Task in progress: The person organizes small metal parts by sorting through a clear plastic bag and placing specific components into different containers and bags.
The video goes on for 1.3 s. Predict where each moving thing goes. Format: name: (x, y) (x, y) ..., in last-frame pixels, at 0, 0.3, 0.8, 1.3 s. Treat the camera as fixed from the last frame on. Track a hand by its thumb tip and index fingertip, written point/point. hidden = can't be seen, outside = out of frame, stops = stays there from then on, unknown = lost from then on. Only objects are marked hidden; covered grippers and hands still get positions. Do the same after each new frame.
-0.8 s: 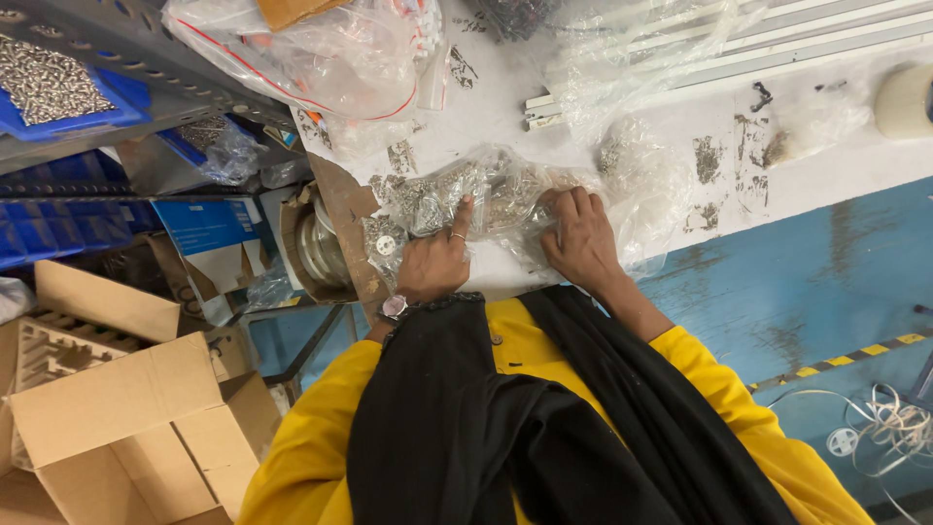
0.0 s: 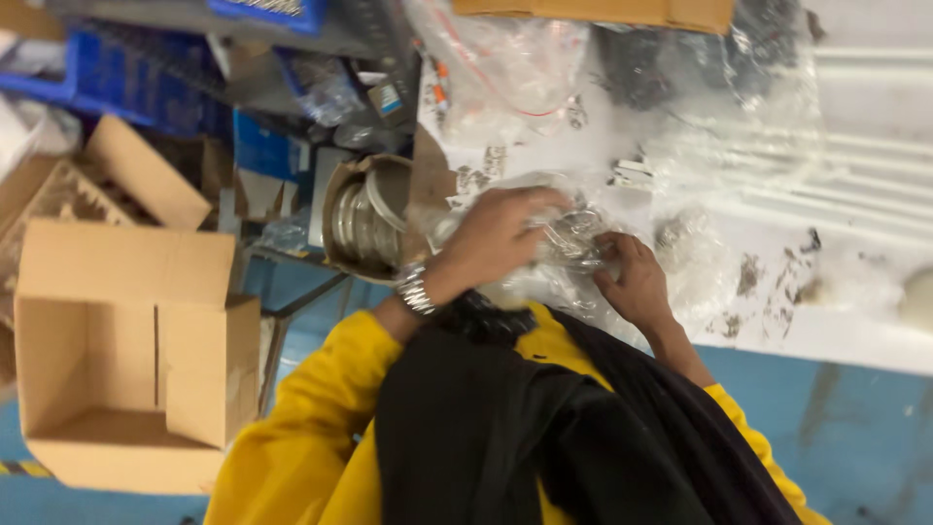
clear plastic bag of small metal parts: (571, 242) (600, 238) (561, 236) hidden
left hand: (545, 226)/(565, 202) (634, 180)/(659, 146) (542, 213)/(541, 156) (189, 275)/(171, 254)
right hand: (600, 276)/(600, 243) (601, 272)/(605, 239) (598, 262)/(607, 239) (455, 204)/(433, 175)

